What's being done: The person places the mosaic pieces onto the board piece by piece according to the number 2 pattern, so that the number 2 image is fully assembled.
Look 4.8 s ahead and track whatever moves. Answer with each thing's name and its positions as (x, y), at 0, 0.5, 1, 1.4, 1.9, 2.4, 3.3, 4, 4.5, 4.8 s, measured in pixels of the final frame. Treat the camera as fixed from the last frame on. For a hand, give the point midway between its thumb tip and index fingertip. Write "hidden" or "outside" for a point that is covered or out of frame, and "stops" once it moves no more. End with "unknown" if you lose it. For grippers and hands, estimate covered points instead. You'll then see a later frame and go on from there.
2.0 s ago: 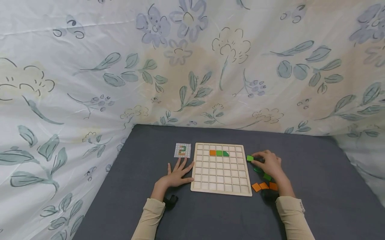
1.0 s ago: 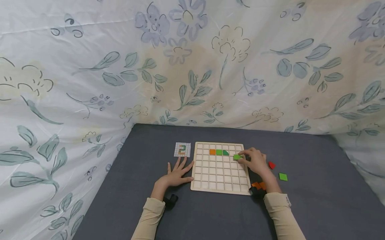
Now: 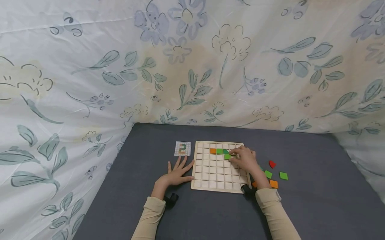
right hand: (231, 157) (229, 158) (231, 159) (236, 158) (241, 159) (247, 159) (258, 163) (260, 167) stops

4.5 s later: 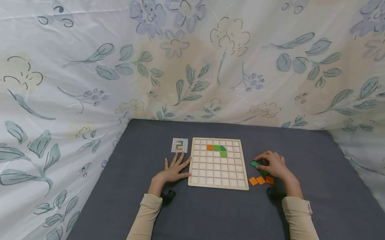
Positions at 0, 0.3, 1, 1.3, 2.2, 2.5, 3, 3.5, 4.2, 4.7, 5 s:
dark green quarter-circle tile: (254, 163) (254, 163) (250, 161) (248, 161) (239, 161) (234, 160) (228, 160) (225, 160) stops
right hand: (257, 165) (257, 164) (253, 162) (251, 163) (240, 161) (235, 161) (229, 161) (226, 161) stops

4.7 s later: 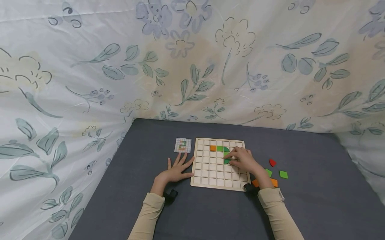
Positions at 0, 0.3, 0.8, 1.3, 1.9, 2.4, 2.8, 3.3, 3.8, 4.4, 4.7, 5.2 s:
right hand: (228, 161) (229, 161) (233, 161) (238, 162) (246, 164) (254, 166) (259, 168) (265, 169) stops

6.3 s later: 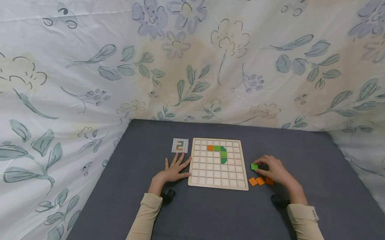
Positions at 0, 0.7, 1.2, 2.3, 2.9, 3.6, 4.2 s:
light green square tile: (254, 167) (241, 164) (235, 163) (223, 161) (219, 160) stops
right hand: (256, 169) (243, 165) (236, 164) (224, 162) (220, 161) stops

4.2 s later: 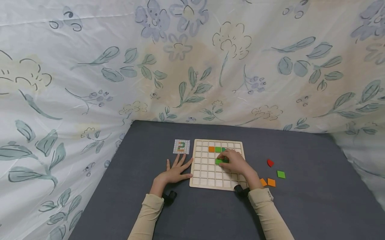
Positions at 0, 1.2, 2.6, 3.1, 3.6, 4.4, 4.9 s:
right hand: (219, 163) (234, 162) (261, 162) (270, 163) stops

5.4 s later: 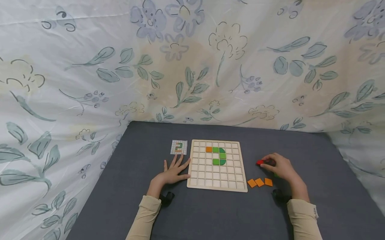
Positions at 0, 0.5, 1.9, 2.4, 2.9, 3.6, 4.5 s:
red quarter-circle tile: (260, 162) (251, 163) (229, 159) (222, 159) (216, 159) (211, 160) (209, 162)
right hand: (264, 164) (254, 164) (232, 162) (224, 161) (219, 161) (213, 162) (210, 163)

